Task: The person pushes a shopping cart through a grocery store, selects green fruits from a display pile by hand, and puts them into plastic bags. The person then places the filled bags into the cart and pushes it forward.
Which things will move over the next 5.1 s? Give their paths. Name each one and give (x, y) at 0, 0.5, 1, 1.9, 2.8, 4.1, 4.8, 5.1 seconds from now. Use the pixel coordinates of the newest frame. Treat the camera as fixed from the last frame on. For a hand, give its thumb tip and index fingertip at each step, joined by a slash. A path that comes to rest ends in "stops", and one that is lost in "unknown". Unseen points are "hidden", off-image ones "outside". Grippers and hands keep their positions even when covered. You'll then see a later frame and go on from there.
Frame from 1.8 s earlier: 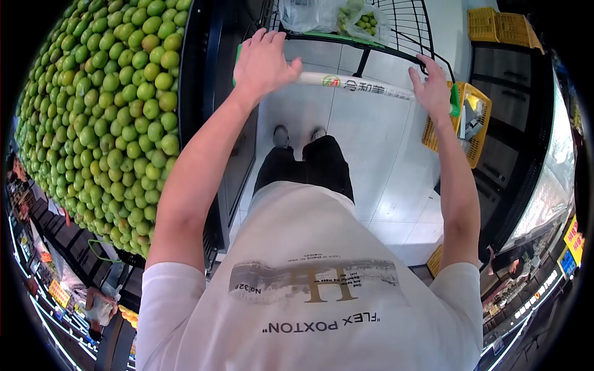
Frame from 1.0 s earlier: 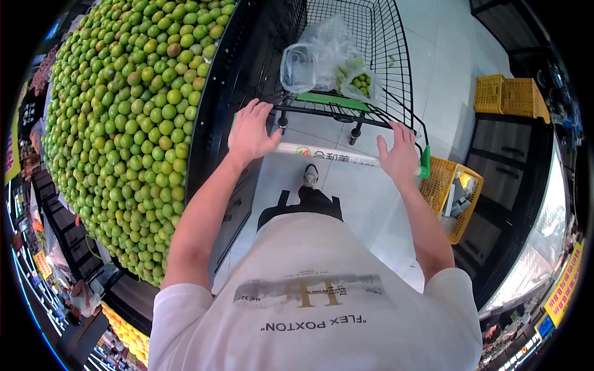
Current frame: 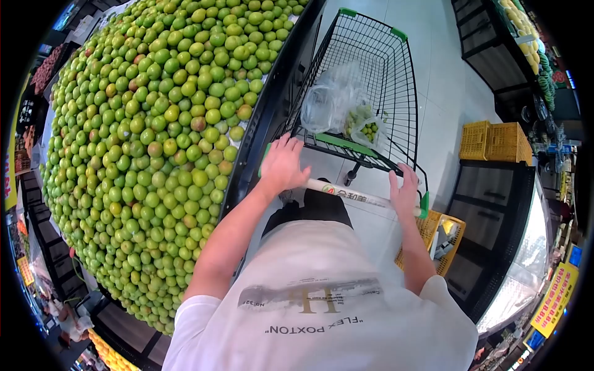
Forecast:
wire shopping cart with green trim: (357, 109) (357, 87) (358, 77) (351, 56) stops
clear plastic produce bag: (323, 107) (323, 107) (325, 99) (300, 88) (187, 223) (187, 194) (184, 205) (184, 204)
left hand: (306, 168)/(299, 142) (313, 156)/(306, 131) (323, 142)/(315, 117) (279, 118)/(216, 81) (168, 255)/(166, 255) (139, 252)/(144, 245) (146, 248)/(143, 244) (152, 245)/(139, 238)
right hand: (391, 174)/(400, 164) (338, 119)/(344, 115) (322, 113)/(327, 101) (333, 104)/(318, 109) (176, 190)/(152, 194) (187, 217)/(179, 225) (116, 171)/(101, 173) (118, 176)/(105, 173)

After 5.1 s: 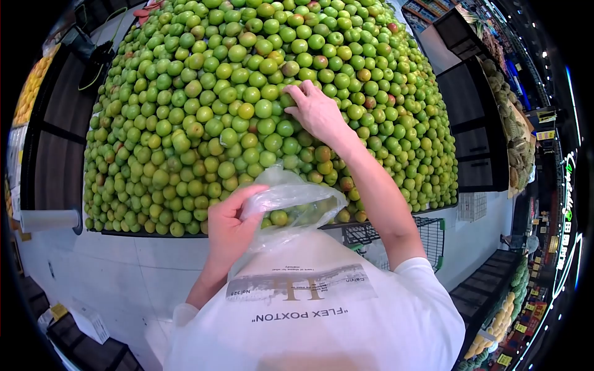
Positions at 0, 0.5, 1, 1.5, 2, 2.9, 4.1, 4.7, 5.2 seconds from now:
clear plastic produce bag: (288, 207) (293, 203) (291, 209) (291, 209) (296, 213) (285, 209) (278, 215) (284, 208) (282, 213)
round green fruit: hidden hidden hidden hidden (389, 109) (258, 214) hidden hidden hidden
round green fruit: hidden hidden hidden hidden hidden hidden (274, 101) (257, 215) hidden
left hand: (255, 205)/(258, 187) (260, 195)/(261, 195) (247, 186)/(249, 192) (247, 190)/(249, 194) (263, 198)/(260, 186) (244, 191)/(249, 197) (249, 196)/(247, 195) (234, 190)/(245, 198) (223, 186)/(235, 194)
right hand: (289, 112)/(289, 91) (274, 234)/(261, 217) (328, 177)/(325, 171) (372, 109)/(376, 96) (391, 119)/(386, 107) (263, 234)/(252, 224) (266, 110)/(276, 81) (261, 226)/(251, 205) (375, 141)/(380, 131)

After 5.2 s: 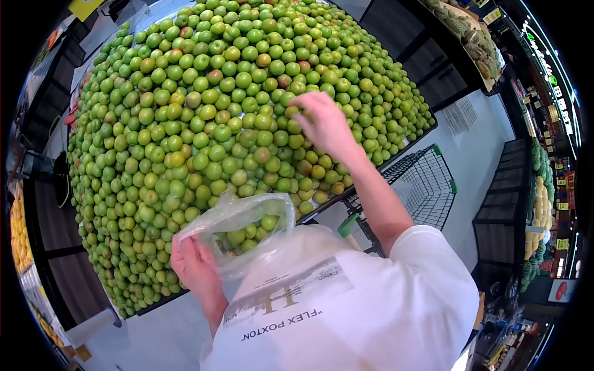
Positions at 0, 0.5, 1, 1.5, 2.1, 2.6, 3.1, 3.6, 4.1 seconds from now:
clear plastic produce bag: (241, 232) (240, 229) (242, 227) (234, 237) (238, 233) (231, 234) (216, 238) stops
round green fruit: hidden (314, 92) (231, 252) hidden hidden hidden hidden hidden hidden
round green fruit: hidden hidden hidden hidden (311, 85) (278, 103) (211, 238) hidden hidden
left hand: (181, 235)/(194, 237) (184, 234)/(193, 232) (190, 234)/(198, 236) (182, 238)/(187, 238) (187, 237)/(191, 239) (202, 236)/(197, 236) (176, 235)/(190, 234) (173, 238)/(185, 234) (175, 240)/(187, 236)
right hand: (296, 118)/(293, 105) (308, 101)/(314, 83) (242, 269)/(221, 254) (254, 220)/(245, 213) (315, 92)/(302, 75) (283, 114)/(277, 95) (227, 251)/(208, 249) (188, 138)/(173, 135) (187, 104)/(176, 96)

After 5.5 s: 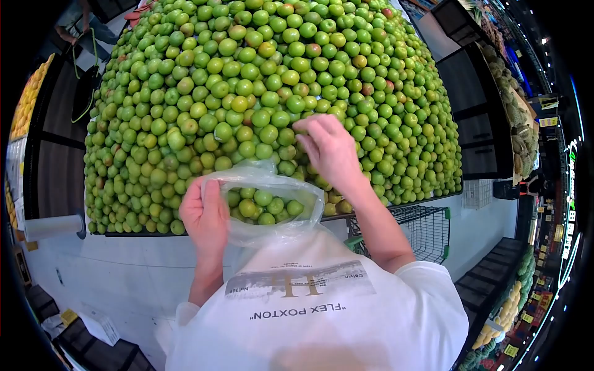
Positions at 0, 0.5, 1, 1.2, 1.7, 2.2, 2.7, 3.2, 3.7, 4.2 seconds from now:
round green fruit: (295, 104) (295, 102) (248, 213) (238, 200) hidden hidden hidden hidden hidden hidden
round green fruit: hidden hidden hidden hidden (331, 127) (336, 119) (232, 197) hidden hidden hidden
round green fruit: hidden hidden hidden hidden hidden hidden hidden (367, 108) (359, 105) (230, 193)
right hand: (300, 143)/(299, 129) (295, 116)/(284, 99) (258, 232)/(242, 216) (243, 217)/(228, 207) (339, 137)/(329, 120) (333, 132)/(333, 108) (242, 217)/(235, 204) (357, 122)/(366, 99) (355, 115)/(354, 96) (242, 209)/(226, 198)

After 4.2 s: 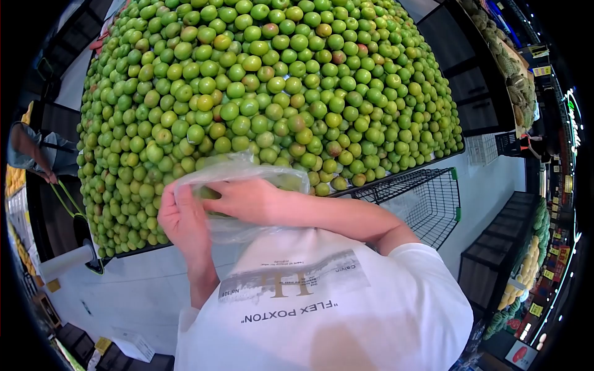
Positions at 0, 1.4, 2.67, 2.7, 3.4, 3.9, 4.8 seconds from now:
round green fruit: hidden hidden hidden hidden (208, 71) (230, 53) hidden
right hand: (226, 207)/(207, 199) (293, 133)/(286, 117) (228, 98)/(208, 89) (224, 91)/(202, 84) (215, 86)/(199, 87) (222, 69)/(220, 47) (227, 158)/(205, 141)

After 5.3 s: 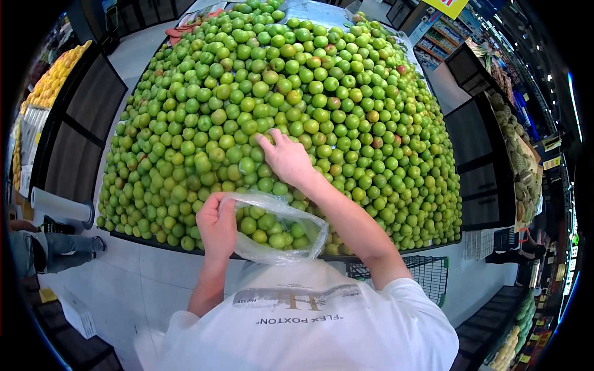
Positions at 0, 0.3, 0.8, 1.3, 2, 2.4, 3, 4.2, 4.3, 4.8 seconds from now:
yellow-green round fruit: (269, 139) (279, 183) hidden hidden hidden hidden hidden hidden hidden hidden
round green fruit: hidden hidden hidden hidden (286, 50) (284, 150) hidden hidden hidden hidden
right hand: (270, 155)/(259, 138) (276, 198)/(271, 173) (247, 234)/(236, 221) (294, 99)/(289, 85) (288, 64)/(283, 51) (280, 151)/(274, 144) (252, 226)/(241, 205) (311, 69)/(303, 58) (312, 69)/(304, 59) (315, 61)/(311, 48)

